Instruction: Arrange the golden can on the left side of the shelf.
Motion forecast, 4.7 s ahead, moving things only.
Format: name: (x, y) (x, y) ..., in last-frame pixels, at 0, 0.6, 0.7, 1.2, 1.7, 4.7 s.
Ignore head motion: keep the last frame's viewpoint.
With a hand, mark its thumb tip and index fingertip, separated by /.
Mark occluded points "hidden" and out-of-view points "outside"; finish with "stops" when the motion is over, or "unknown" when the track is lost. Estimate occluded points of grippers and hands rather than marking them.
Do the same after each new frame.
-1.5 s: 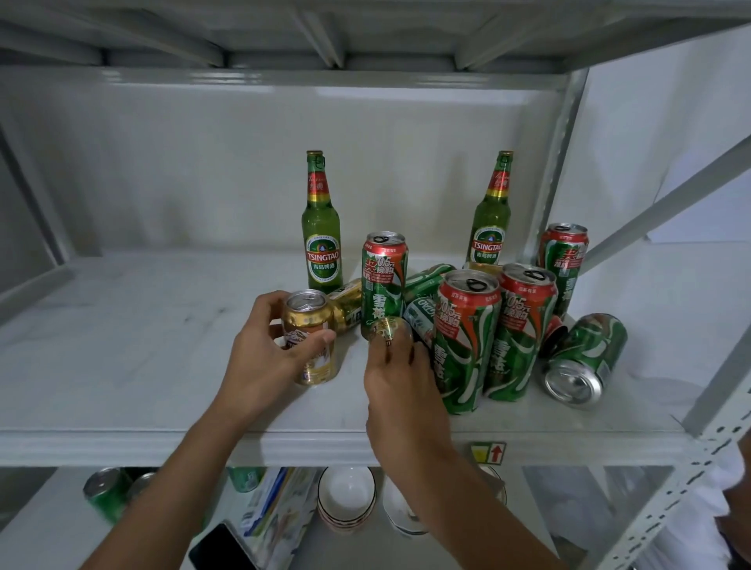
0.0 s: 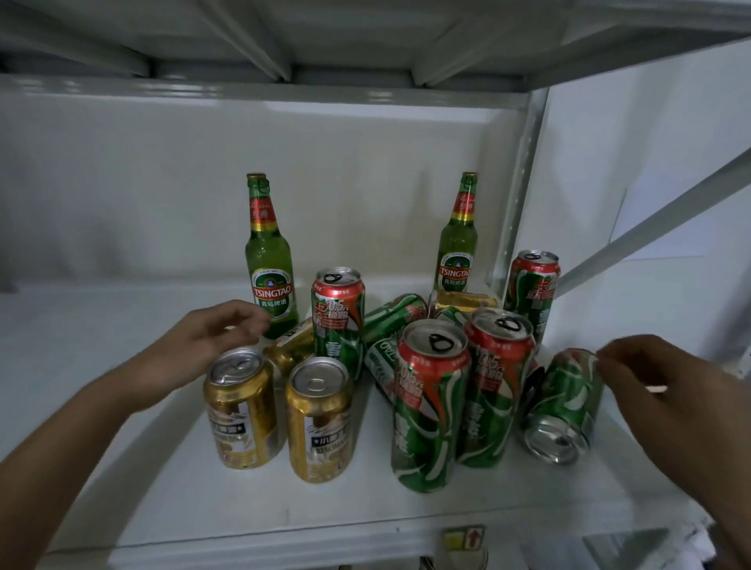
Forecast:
short golden can: (291, 348) (288, 349) (288, 348) (269, 321) (263, 336) (262, 341)
tall green and red can: (563, 405) (562, 406) (566, 408) (588, 368) (584, 379) (587, 381)
tall green and red can: (392, 319) (392, 319) (392, 319) (392, 319) (392, 319) (367, 271)
left hand: (270, 327)/(275, 318) (290, 376)/(299, 332) (288, 377)/(292, 341) (268, 320)/(270, 293) (268, 335)/(281, 302) (362, 294)/(375, 249)
right hand: (599, 357)/(593, 364) (539, 358)/(588, 384) (549, 364)/(584, 382) (568, 353)/(633, 301) (552, 400)/(607, 323) (511, 338)/(532, 328)

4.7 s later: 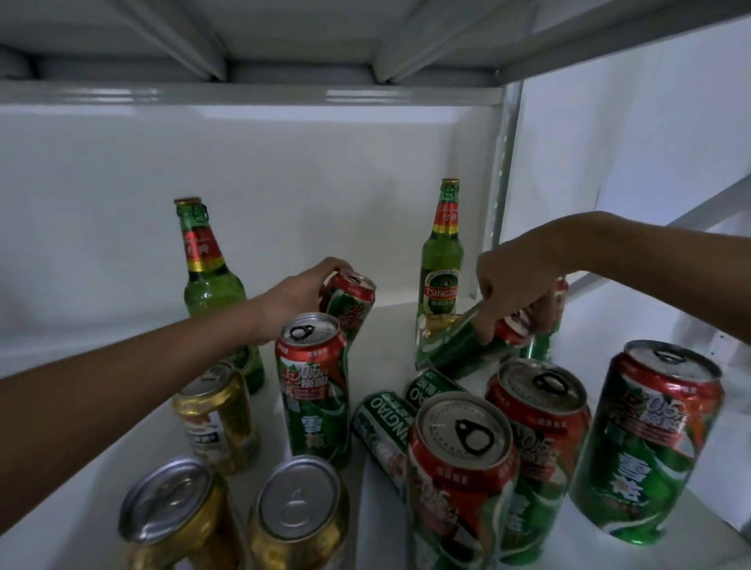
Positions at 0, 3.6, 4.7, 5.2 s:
tall green and red can: (345, 306) hidden (297, 308) (297, 308)
tall green and red can: (475, 341) (362, 326) stops
short green can: (385, 435) (391, 421) stops
short green can: (432, 388) (456, 367) (462, 370) (454, 348)
left hand: (341, 334)/(351, 277) (411, 367)/(417, 350) (458, 390)/(482, 343) (451, 355)/(484, 313)
right hand: (533, 380)/(554, 363) (430, 338)/(442, 338) unknown

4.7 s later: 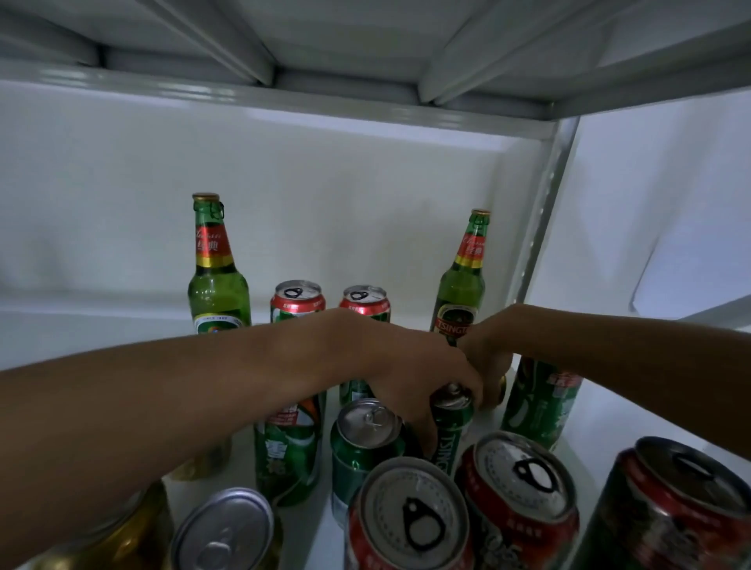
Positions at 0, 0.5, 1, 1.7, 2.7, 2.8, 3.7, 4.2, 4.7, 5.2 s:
short golden can: (111, 538) (111, 538) (111, 538) (111, 538) (111, 538) (111, 538) outside hidden hidden hidden
short golden can: (227, 541) (227, 541) (227, 541) (227, 541) (227, 541) (227, 541) outside hidden hidden hidden
short golden can: hidden hidden (488, 397) (483, 394) hidden hidden (468, 397) stops
short green can: (449, 425) (437, 399) (429, 406) (420, 402) hidden hidden (410, 392) stops
left hand: (444, 444)/(484, 396) (440, 407)/(489, 365) (425, 429)/(461, 387) (440, 384)/(455, 343) outside/(102, 498) outside/(96, 522) outside unknown

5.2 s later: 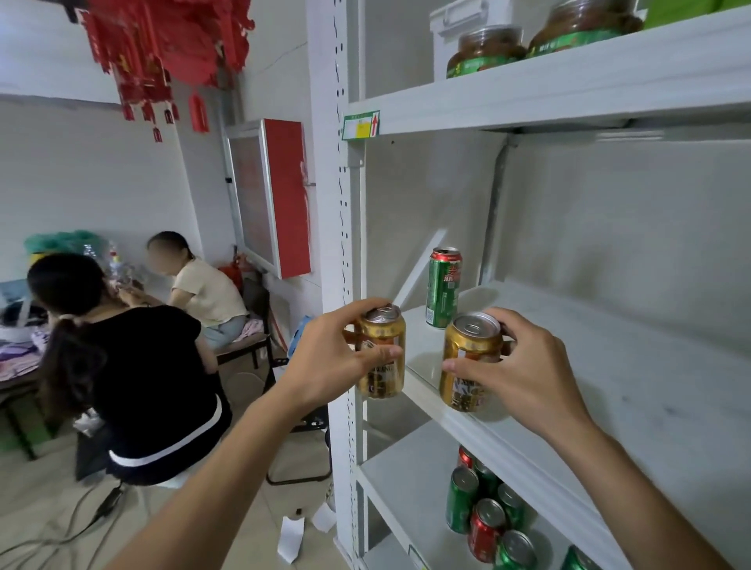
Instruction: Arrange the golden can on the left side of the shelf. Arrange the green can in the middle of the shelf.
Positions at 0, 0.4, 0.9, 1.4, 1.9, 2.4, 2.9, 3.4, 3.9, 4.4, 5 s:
short golden can: (381, 351) (371, 329) (395, 314) (405, 310) (407, 310) (405, 307) stops
short golden can: (471, 361) (440, 334) (443, 322) (436, 321) (431, 319) (431, 318) (434, 310) stops
left hand: (398, 349)/(390, 303) (381, 325)/(380, 288) (401, 310)/(404, 279) (407, 307)/(415, 280) (408, 307)/(418, 278) (407, 289)/(422, 278) (538, 353)/(563, 347) outside outside outside outside
right hand: (444, 365)/(467, 324) (421, 338)/(440, 305) (424, 321)/(449, 296) (413, 319)/(445, 298) (404, 313)/(443, 296) (410, 309)/(444, 295) (657, 426)/(671, 417) outside unknown

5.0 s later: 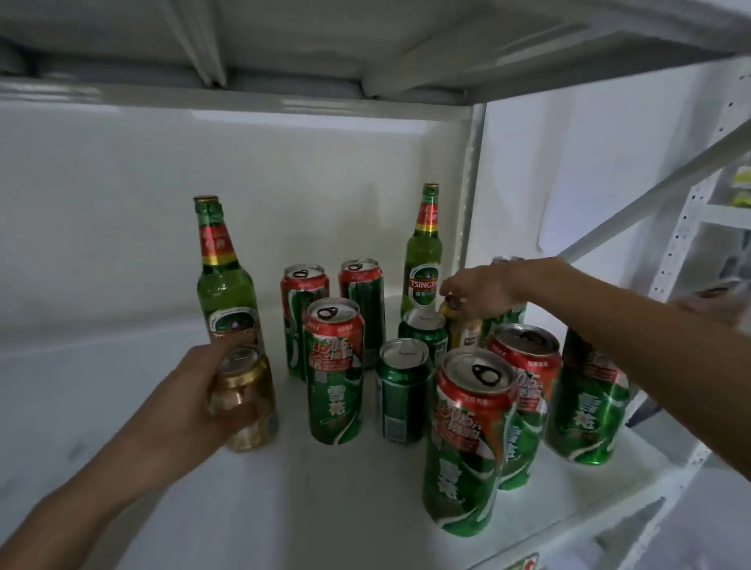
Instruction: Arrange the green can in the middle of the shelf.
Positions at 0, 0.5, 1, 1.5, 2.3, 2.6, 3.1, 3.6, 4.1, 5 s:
short golden can: (243, 398) (229, 393) (147, 409) outside outside outside outside outside stops
short golden can: (461, 322) (474, 304) (390, 255) outside outside outside outside outside stops
left hand: (260, 407)/(273, 352) (257, 397)/(243, 336) (182, 407)/(148, 330) outside outside outside outside outside outside/(237, 542) (424, 355)/(451, 320)
right hand: (454, 329)/(442, 301) (476, 323)/(461, 285) (400, 302)/(341, 238) outside outside outside outside outside outside/(349, 509) (553, 289)/(515, 289)

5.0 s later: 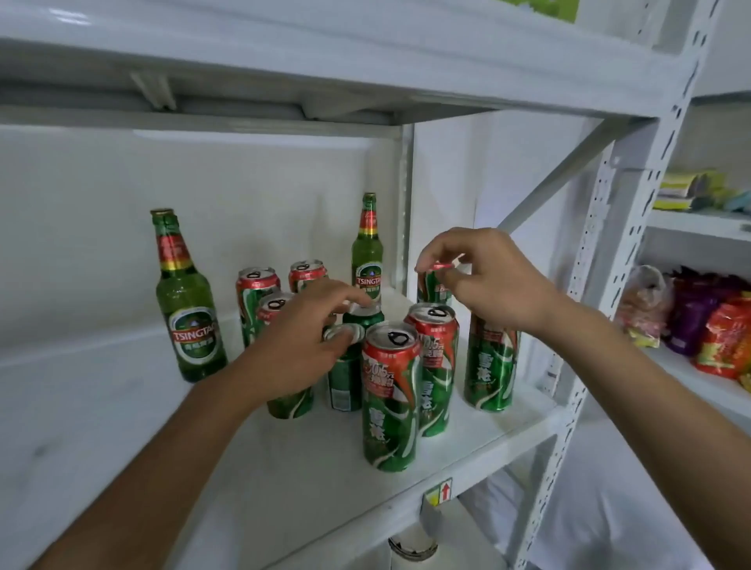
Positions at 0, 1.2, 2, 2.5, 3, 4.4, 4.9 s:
short green can: (345, 370) (284, 256) outside outside outside outside outside
short green can: (364, 320) (359, 230) (56, 441) (17, 485) (10, 500) (48, 484) (48, 484)
left hand: (355, 331)/(374, 301) (286, 277)/(292, 200) outside outside outside unknown
right hand: (447, 273)/(419, 274) (355, 233)/(336, 195) (54, 454)/outside outside outside unknown

